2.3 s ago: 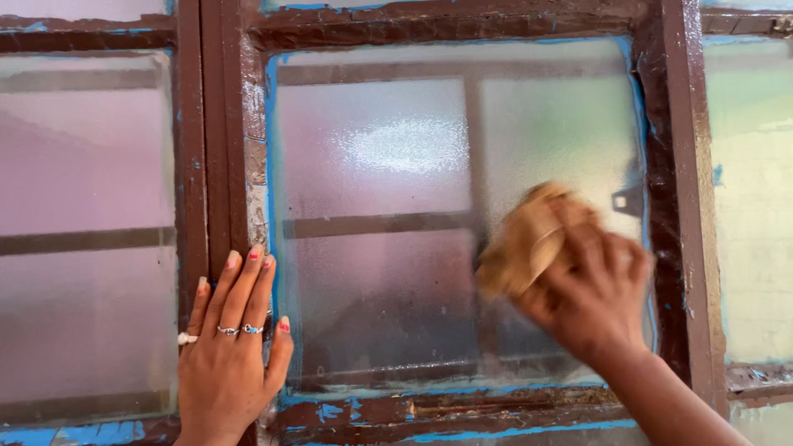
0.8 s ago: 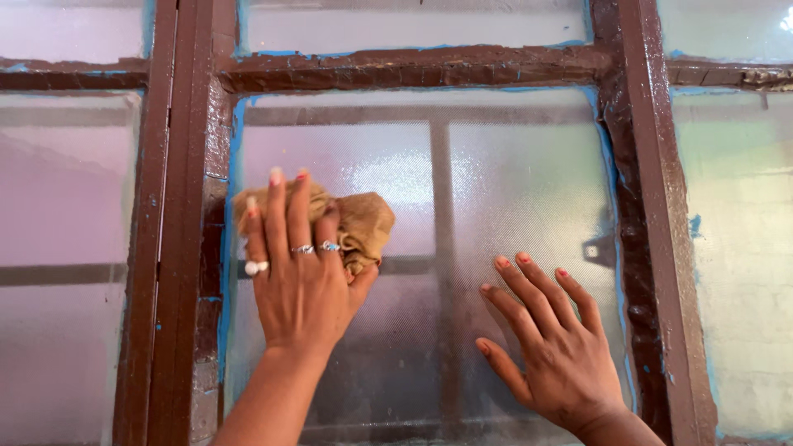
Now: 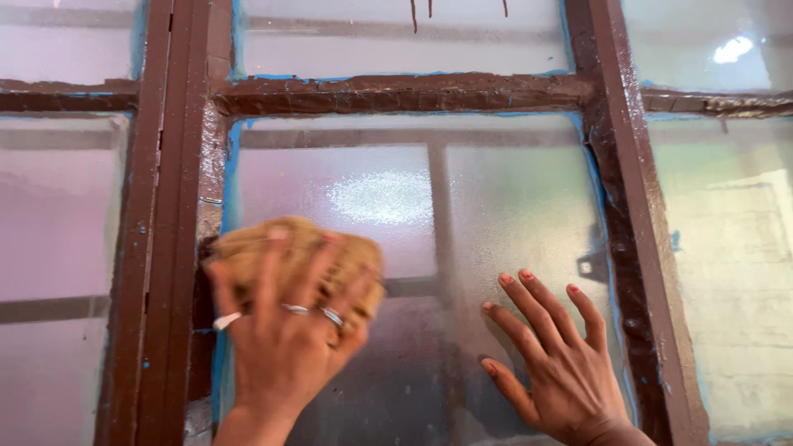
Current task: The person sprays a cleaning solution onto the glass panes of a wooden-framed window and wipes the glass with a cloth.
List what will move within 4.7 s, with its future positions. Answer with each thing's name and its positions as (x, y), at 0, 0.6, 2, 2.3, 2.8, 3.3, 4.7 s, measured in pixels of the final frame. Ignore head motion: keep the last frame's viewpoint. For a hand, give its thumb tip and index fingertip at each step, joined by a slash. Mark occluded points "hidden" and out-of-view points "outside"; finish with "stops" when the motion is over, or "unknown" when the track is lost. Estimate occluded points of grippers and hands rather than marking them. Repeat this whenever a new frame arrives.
tan cleaning cloth: (297, 270) (330, 263) (320, 265) (266, 232) (293, 242) (316, 254) (353, 317)
left hand: (380, 324)/(379, 280) (393, 309)/(388, 263) (363, 306)/(376, 266) (318, 273)/(325, 229) (352, 283)/(363, 252) (372, 296)/(385, 260) (391, 365)/(408, 324)
right hand: (486, 362)/(491, 302) (490, 356)/(486, 287) (491, 351)/(489, 287) (492, 353)/(492, 287) (497, 351)/(499, 293) (500, 346)/(499, 294) (517, 328)/(512, 283)

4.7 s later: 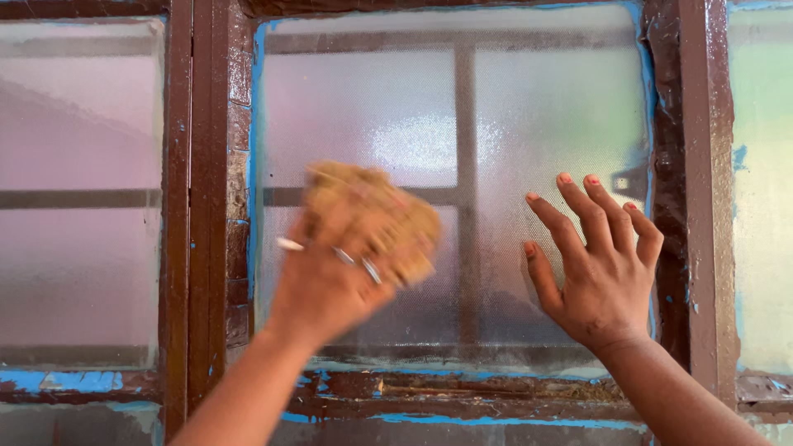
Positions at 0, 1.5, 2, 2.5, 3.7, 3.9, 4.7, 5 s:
tan cleaning cloth: (369, 225) (368, 267) (367, 246) (352, 213) (485, 230) (477, 242) (479, 225) (450, 256)
left hand: (405, 273)/(421, 235) (400, 317)/(423, 285) (415, 295)/(427, 252) (398, 261)/(412, 219) (460, 291)/(483, 220) (400, 280)/(418, 212) (339, 226)/(338, 167) (337, 226)/(336, 168)
right hand: (534, 246)/(534, 200) (535, 246)/(536, 203) (533, 246)/(534, 205) (534, 249)/(536, 190) (519, 266)/(509, 235) (464, 246)/(480, 226) (449, 300)/(438, 239) (419, 300)/(432, 250)

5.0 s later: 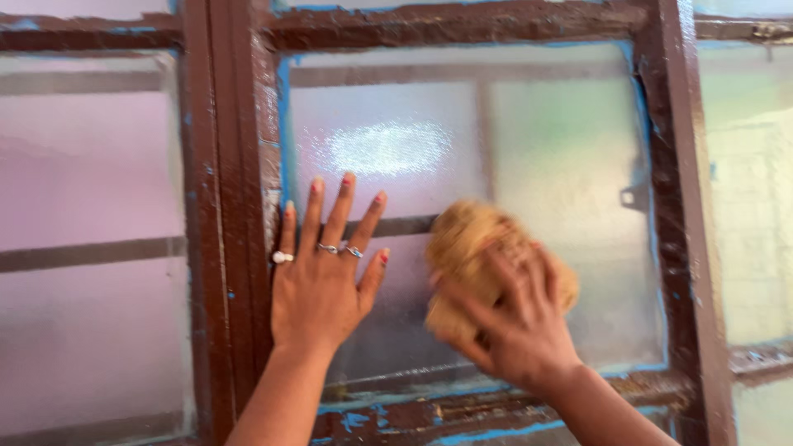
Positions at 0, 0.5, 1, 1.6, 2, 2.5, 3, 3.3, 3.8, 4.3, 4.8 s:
tan cleaning cloth: (488, 270) (515, 287) (488, 287) (499, 232) (479, 270) (472, 292) (474, 287) (565, 205) (575, 203) (574, 204) (548, 206)
left hand: (384, 251)/(383, 193) (382, 253)/(385, 195) (376, 251)/(378, 195) (377, 252)/(382, 196) (375, 253)/(380, 197) (372, 253)/(377, 195) (371, 254)/(374, 198) (388, 285)/(377, 220) (389, 290)/(377, 226) (380, 293)/(377, 229) (380, 291)/(377, 227)
right hand: (461, 315)/(472, 267) (476, 356)/(484, 282) (476, 345)/(464, 297) (490, 300)/(475, 230) (474, 332)/(458, 277) (469, 334)/(455, 287) (467, 331)/(460, 282) (518, 251)/(544, 195) (524, 247)/(555, 197) (524, 249)/(555, 199) (511, 259)/(531, 198)

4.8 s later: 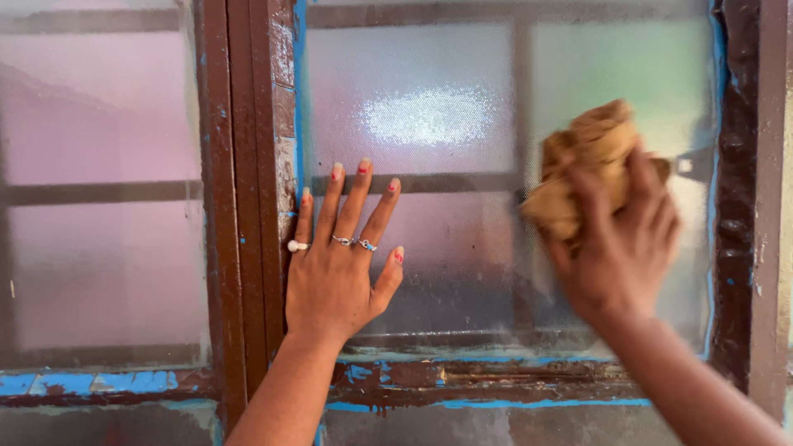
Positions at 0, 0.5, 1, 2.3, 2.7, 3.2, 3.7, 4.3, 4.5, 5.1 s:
tan cleaning cloth: (590, 171) (585, 163) (606, 138) (389, 191) (393, 202) (420, 218) (430, 214) (367, 146) (401, 183) (394, 141)
left hand: (396, 250)/(395, 184) (391, 247)/(390, 183) (400, 253)/(384, 184) (462, 232)/(433, 179) (444, 244)/(431, 199) (458, 286)/(465, 239) (446, 290)/(471, 229) (399, 216)/(391, 145) (440, 238)/(439, 184) (416, 201)/(420, 152)
right hand: (542, 228)/(571, 160) (533, 217)/(572, 154) (520, 179)/(580, 115) (502, 254)/(500, 188) (504, 248)/(499, 189) (509, 248)/(511, 190) (513, 238)/(517, 172) (534, 238)/(525, 176) stops

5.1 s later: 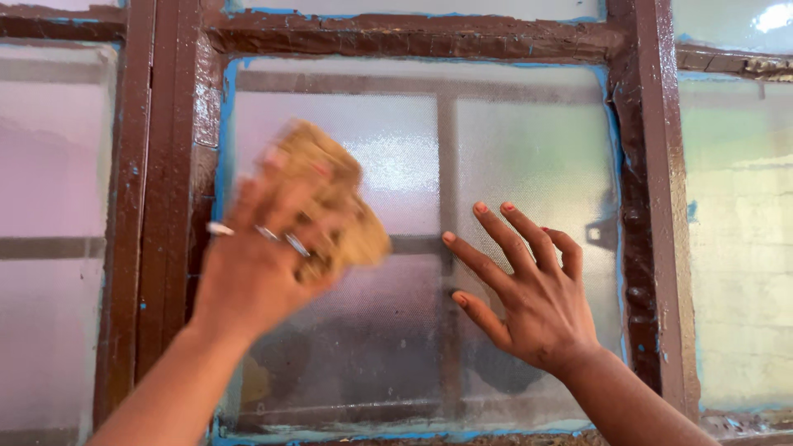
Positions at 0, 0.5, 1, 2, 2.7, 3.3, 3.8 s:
tan cleaning cloth: (322, 201) (297, 172) (318, 161) (310, 158) (479, 208) (479, 233) (460, 228)
left hand: (344, 260)/(347, 212) (335, 249)/(328, 174) (354, 230)/(346, 160) (371, 214)/(340, 147) (417, 214)/(416, 151) (371, 208)/(369, 150) (384, 190)/(347, 148)
right hand: (458, 299)/(450, 240) (455, 294)/(453, 232) (499, 244)/(530, 179) (514, 250)/(528, 191) (454, 260)/(480, 183) (447, 276)/(471, 226) (440, 275)/(455, 216)

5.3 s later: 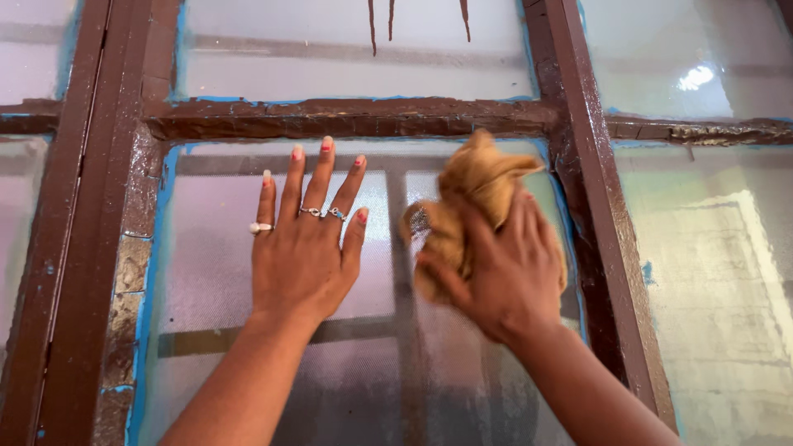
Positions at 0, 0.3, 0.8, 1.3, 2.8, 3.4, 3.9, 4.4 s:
tan cleaning cloth: (478, 217) (516, 213) (493, 232) (422, 247) (312, 302) (323, 323) (278, 360) (257, 404)
left hand: (363, 213)/(361, 159) (320, 228)/(328, 170) (283, 243)/(294, 188) (252, 272)/(254, 208) (202, 287)/(204, 223) (185, 300)/(179, 216) (173, 328)/(160, 233) (179, 395)/(136, 282)
right hand: (423, 258)/(458, 196) (469, 253)/(495, 188) (450, 280)/(474, 212) (398, 304)/(416, 252) (284, 382)/(297, 306) (287, 405)/(306, 313) outside/(271, 364) outside/(234, 416)

